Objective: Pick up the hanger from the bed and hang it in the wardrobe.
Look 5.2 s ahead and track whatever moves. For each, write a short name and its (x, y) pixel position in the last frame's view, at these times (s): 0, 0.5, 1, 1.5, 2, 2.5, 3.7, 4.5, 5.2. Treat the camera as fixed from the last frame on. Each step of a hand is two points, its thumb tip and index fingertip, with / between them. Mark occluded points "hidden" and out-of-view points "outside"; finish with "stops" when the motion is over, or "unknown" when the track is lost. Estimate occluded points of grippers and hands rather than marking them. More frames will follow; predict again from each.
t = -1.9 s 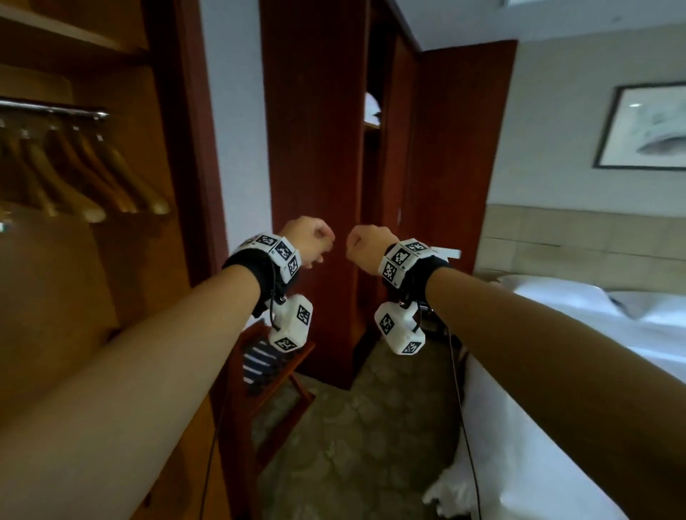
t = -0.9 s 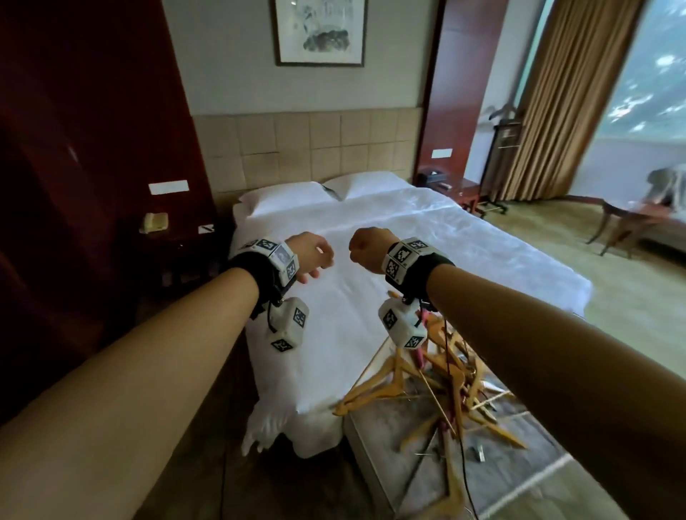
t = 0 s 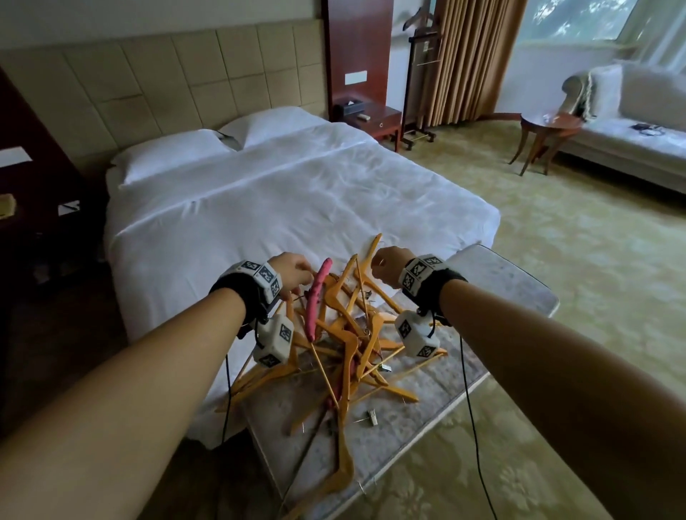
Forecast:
pink padded hanger: (315, 298) (315, 298) (315, 298) (315, 298) (317, 298) (321, 293) (209, 324) outside hidden
left hand: (310, 278)/(312, 277) (333, 283)/(335, 285) (309, 294)/(313, 296) (312, 318)/(312, 320) (317, 323)/(315, 323) (329, 308)/(325, 312) (242, 286)/(243, 293) outside unknown
right hand: (377, 269)/(379, 274) (373, 281)/(372, 284) (345, 288)/(345, 292) (331, 308)/(332, 312) (323, 318)/(324, 323) (321, 314)/(326, 308) (286, 264)/(285, 260) outside unknown

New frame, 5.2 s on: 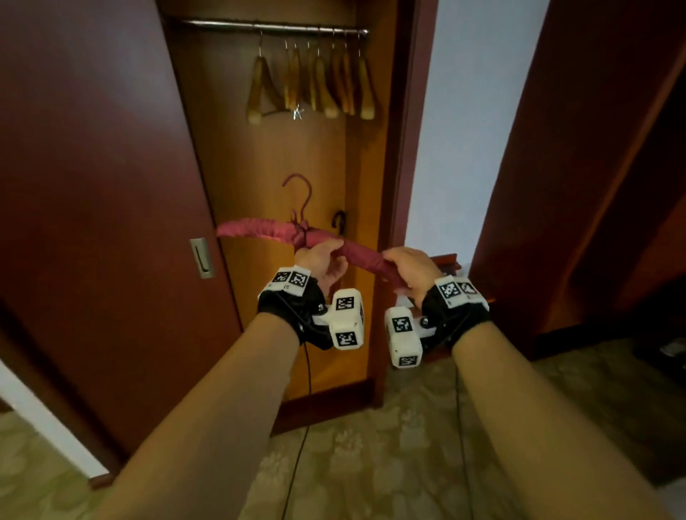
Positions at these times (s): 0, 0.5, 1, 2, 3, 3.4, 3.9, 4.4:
pink padded hanger: (309, 238) (327, 116) (288, 80) (238, 56) (248, 60) (226, 58) (213, 56) hidden
left hand: (341, 244)/(336, 249) (338, 141)/(335, 138) (283, 92)/(277, 90) (241, 60)/(242, 64) (246, 54)/(244, 64) (232, 63)/(238, 66) (293, 88)/(298, 90) (457, 154)/(460, 160)
right hand: (383, 255)/(377, 257) (340, 166)/(345, 155) (289, 106)/(294, 107) (239, 69)/(242, 71) (246, 60)/(245, 66) (254, 80)/(253, 78) (301, 97)/(306, 96) (477, 171)/(473, 170)

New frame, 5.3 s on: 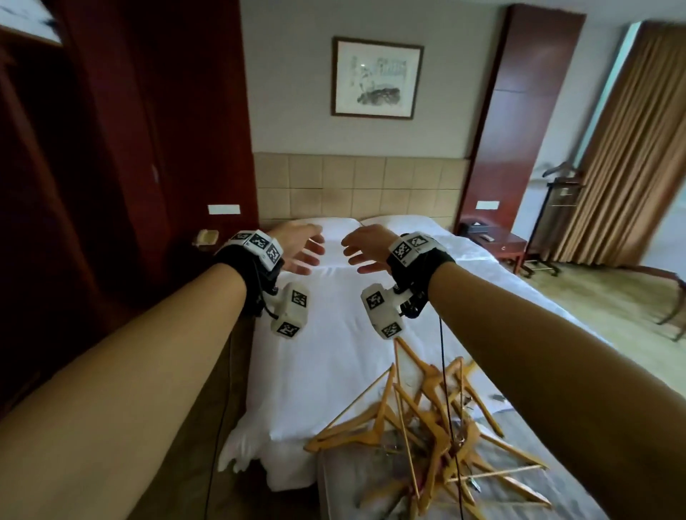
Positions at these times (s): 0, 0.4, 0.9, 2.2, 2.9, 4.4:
wooden hanger with crossbar: (372, 413) (372, 413) (372, 413) (382, 399) (388, 415) (368, 391)
left hand: (324, 228)/(325, 246) (389, 243)/(388, 256) (425, 282)/(424, 291) (385, 377)/(373, 375) (393, 387)/(391, 391) (380, 357)/(367, 364)
right hand: (349, 243)/(342, 246) (410, 251)/(407, 257) (447, 294)/(443, 298) (401, 381)/(400, 380) (396, 394)/(395, 390) (382, 385)/(376, 386)

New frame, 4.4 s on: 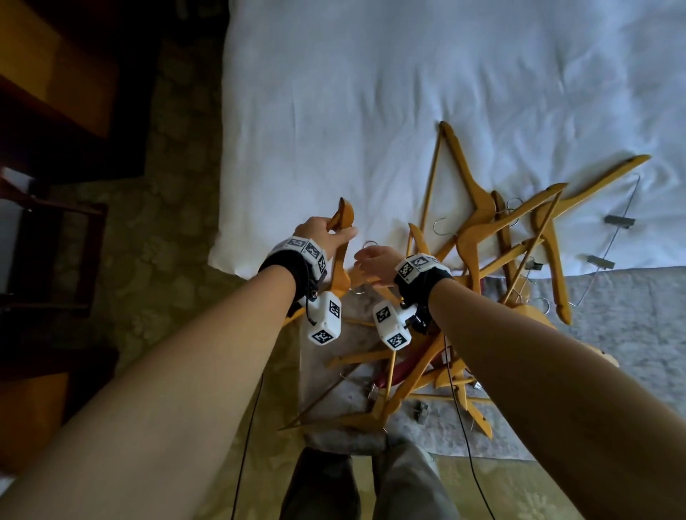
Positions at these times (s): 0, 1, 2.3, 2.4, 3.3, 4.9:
right hand: (360, 265)/(354, 260) (33, 128)/(125, 68) unknown

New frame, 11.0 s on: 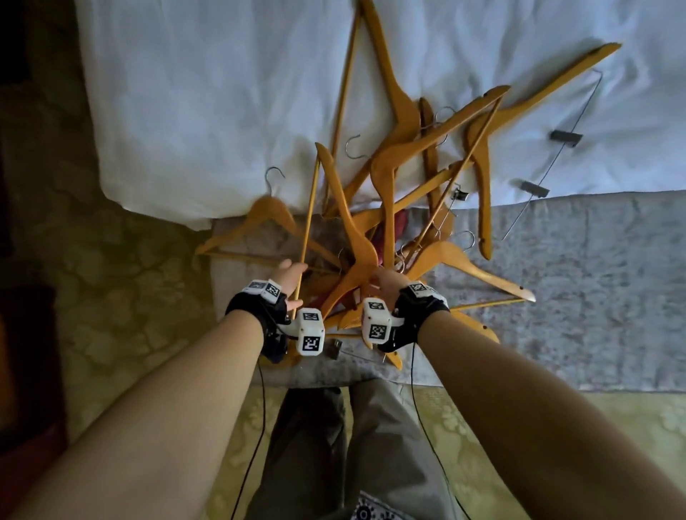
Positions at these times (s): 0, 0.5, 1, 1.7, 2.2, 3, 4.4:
wooden hanger with crossbar: (359, 255) (367, 248) (329, 199) outside hidden hidden hidden
left hand: (308, 265)/(297, 263) (317, 266)/(315, 265) (269, 246)/(269, 249) outside outside unknown
right hand: (366, 274)/(367, 277) (364, 268)/(370, 265) (322, 235)/(327, 233) outside unknown

